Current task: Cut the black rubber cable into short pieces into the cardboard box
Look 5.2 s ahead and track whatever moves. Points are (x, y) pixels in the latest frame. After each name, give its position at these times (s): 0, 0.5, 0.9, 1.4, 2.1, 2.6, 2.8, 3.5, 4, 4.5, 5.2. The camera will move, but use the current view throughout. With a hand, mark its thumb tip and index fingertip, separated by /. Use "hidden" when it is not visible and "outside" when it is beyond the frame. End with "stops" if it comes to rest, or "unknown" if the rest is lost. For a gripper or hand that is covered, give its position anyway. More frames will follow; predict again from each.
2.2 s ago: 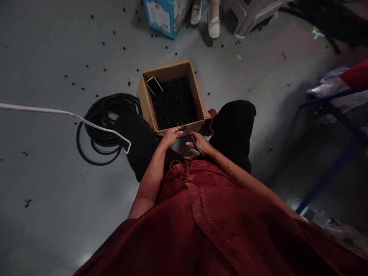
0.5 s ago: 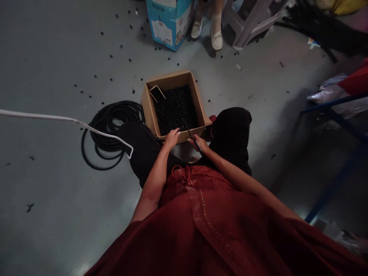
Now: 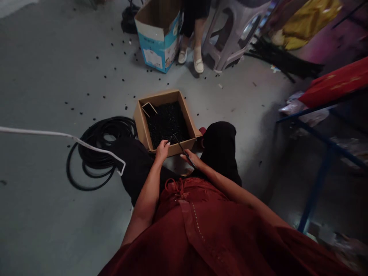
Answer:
left hand: (168, 143)/(169, 141) (168, 145)/(170, 142) (170, 145)/(170, 142) (170, 146)/(171, 142) (173, 149)/(176, 145) unknown

